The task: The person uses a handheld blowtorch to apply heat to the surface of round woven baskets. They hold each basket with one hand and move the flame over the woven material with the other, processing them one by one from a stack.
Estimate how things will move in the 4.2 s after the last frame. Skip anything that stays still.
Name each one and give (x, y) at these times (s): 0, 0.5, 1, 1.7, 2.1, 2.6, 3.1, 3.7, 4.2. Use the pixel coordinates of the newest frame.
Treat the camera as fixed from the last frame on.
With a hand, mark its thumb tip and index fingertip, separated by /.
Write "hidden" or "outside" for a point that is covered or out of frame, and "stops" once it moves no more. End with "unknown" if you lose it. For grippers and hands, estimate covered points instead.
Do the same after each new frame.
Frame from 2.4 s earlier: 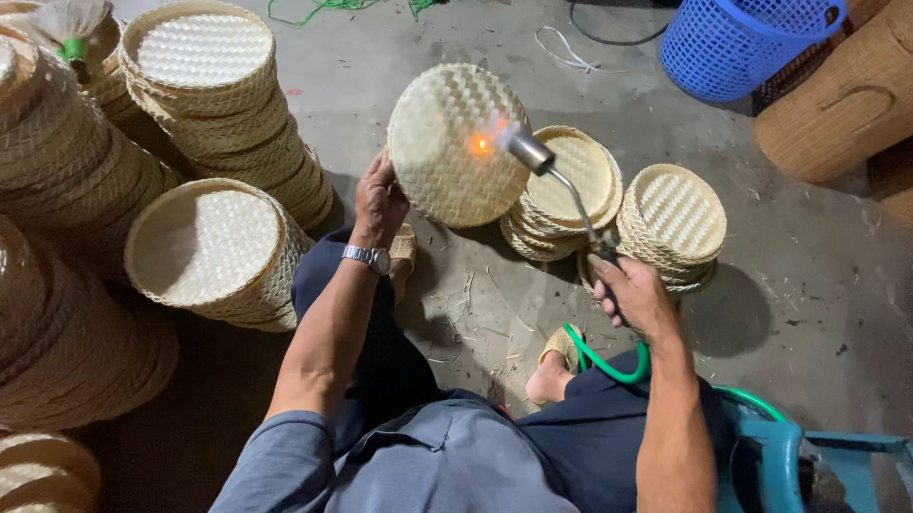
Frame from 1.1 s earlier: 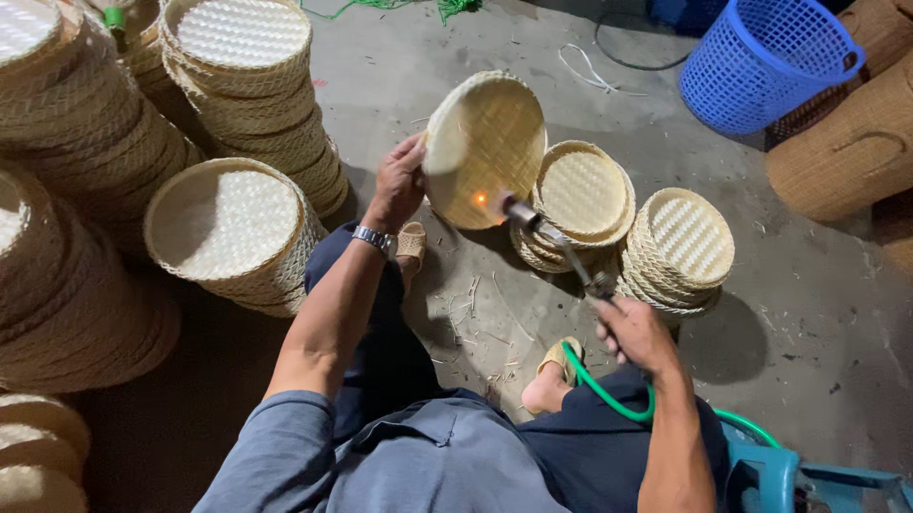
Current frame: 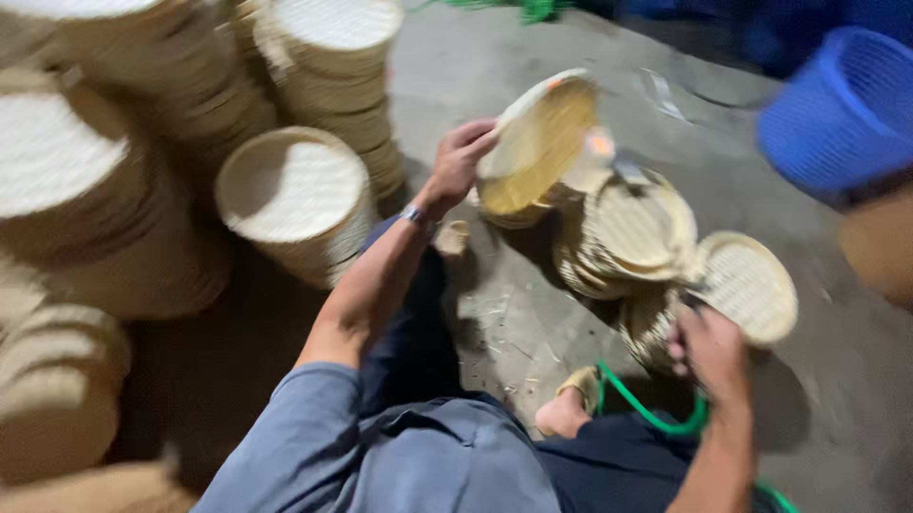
blowtorch with green hose: (668, 256) (681, 252) (706, 256) (791, 253) (800, 265) (787, 266) (634, 251) (618, 245) (649, 236)
round woven basket: (536, 143) (289, 151) (286, 186) (303, 175) stops
round woven basket: (639, 221) (639, 221) (639, 221) (639, 221) (639, 221) (625, 216) (556, 91) (537, 97) (551, 116)
left hand: (495, 134)/(504, 128) (326, 194)/(331, 199) (322, 242)/(323, 227) (575, 218)/(568, 209) (581, 218)/(561, 215) (587, 211)/(576, 214) (507, 132)/(493, 130) (491, 137)/(482, 135) (494, 144)/(490, 139)
right hand: (679, 306)/(673, 331) (678, 308)/(673, 327) (695, 308)/(689, 324) (737, 293)/(734, 307) (744, 299)/(738, 313) (736, 298)/(727, 315) (629, 309)/(626, 317) (620, 292)/(617, 298) (641, 280)/(645, 295)

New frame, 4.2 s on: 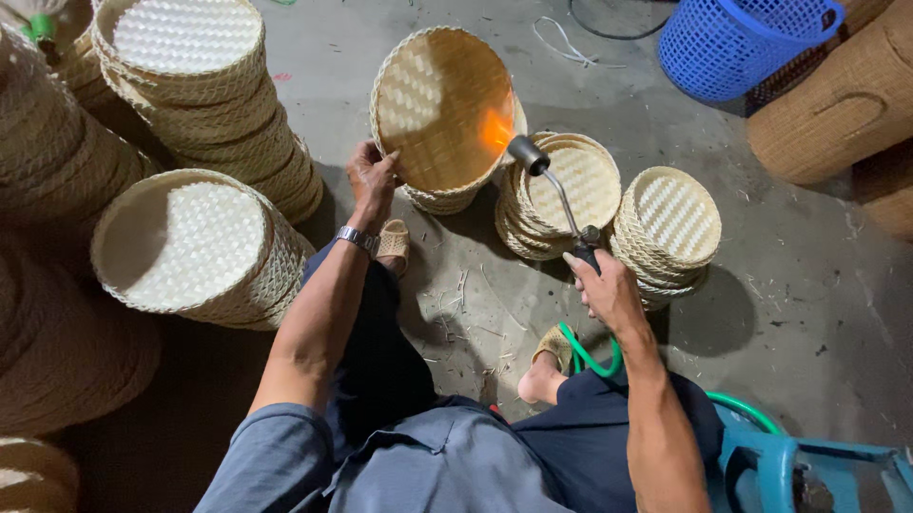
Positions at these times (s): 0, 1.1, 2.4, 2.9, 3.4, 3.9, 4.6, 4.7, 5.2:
blowtorch with green hose: (568, 214) (582, 188) (639, 207) (660, 206) (612, 209) (549, 249) (561, 247) (574, 239) (581, 240)
round woven basket: (442, 110) (457, 159) (503, 157) (544, 213) (519, 284) (510, 187) (457, 116) (462, 118) (466, 133)
left hand: (395, 149)/(390, 144) (397, 161)/(400, 152) (446, 192)/(442, 189) (478, 253)/(463, 232) (505, 226)/(519, 201) (453, 187)/(457, 196) (403, 150)/(409, 147) stops
right hand: (570, 260)/(578, 274) (592, 230)/(595, 247) (594, 262)/(599, 268) (598, 260)/(614, 262) (587, 283)/(601, 273) (569, 295)/(579, 306) (581, 296)/(588, 311) (587, 289)/(587, 297) (595, 285)/(596, 300)

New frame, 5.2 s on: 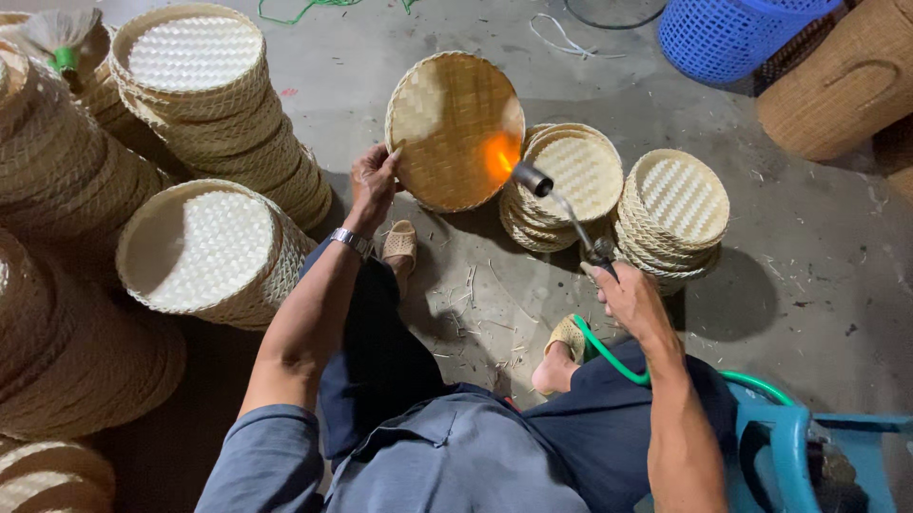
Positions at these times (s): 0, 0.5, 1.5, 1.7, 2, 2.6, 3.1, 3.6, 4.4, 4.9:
blowtorch with green hose: (576, 225) (588, 192) (531, 221) (568, 213) (595, 221) (540, 237) (523, 232) (534, 243) (549, 227) (573, 216)
round woven basket: (455, 131) (472, 161) (480, 169) (476, 209) (452, 241) (477, 187) (457, 173) (439, 131) (438, 119) (432, 114)
left hand: (398, 148)/(406, 144) (418, 166)/(412, 171) (433, 191)/(434, 153) (452, 224)/(449, 189) (458, 239)/(466, 230) (437, 174)/(442, 171) (413, 171)/(424, 164) (380, 155)/(390, 143) (367, 148)/(377, 132) (360, 141)/(370, 127)
right hand: (592, 268)/(596, 283) (596, 235)/(604, 259) (554, 260)/(559, 275) (575, 252)/(583, 274) (608, 276)/(604, 292) (568, 287)/(572, 307) (549, 285)/(557, 301) (561, 296)/(567, 310) (570, 278)/(576, 301) (589, 268)/(593, 297)

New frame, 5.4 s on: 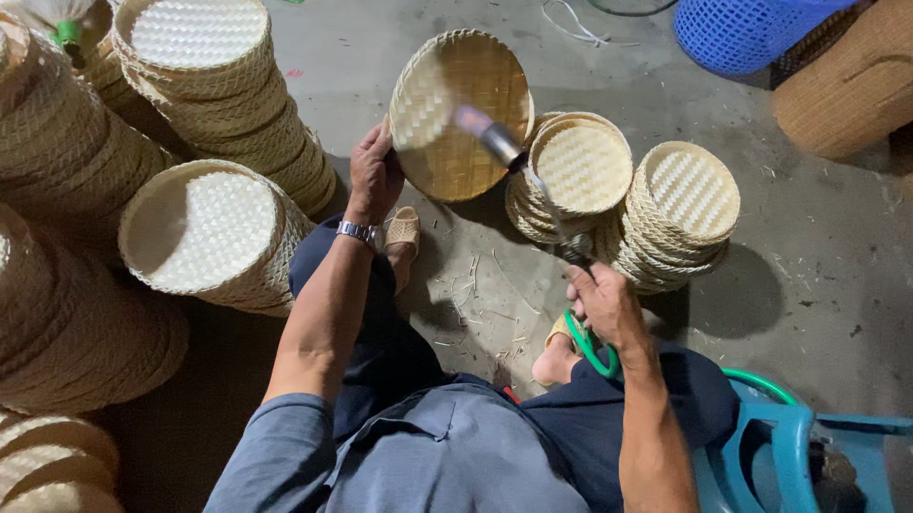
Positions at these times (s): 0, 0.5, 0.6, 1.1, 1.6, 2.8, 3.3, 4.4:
blowtorch with green hose: (552, 211) (557, 242) (582, 220) (590, 220) (596, 200) (572, 232) (591, 196) (671, 186)
round woven basket: (461, 115) (448, 91) (449, 93) (460, 129) (463, 160) (467, 125) (375, 79) (172, 238)
left hand: (385, 130)/(398, 116) (367, 104)/(381, 88) (366, 101)/(381, 88) (384, 109)/(402, 104) (412, 131)/(422, 130) (420, 122)/(427, 111) (354, 106)/(359, 94) (284, 231)/(260, 201)
right hand: (568, 269)/(571, 289) (582, 287)/(586, 313) (597, 276)/(596, 303) (605, 266)/(608, 294) (617, 252)/(614, 280) (599, 269)/(609, 292) (602, 251)/(603, 273) (661, 241)/(657, 257)

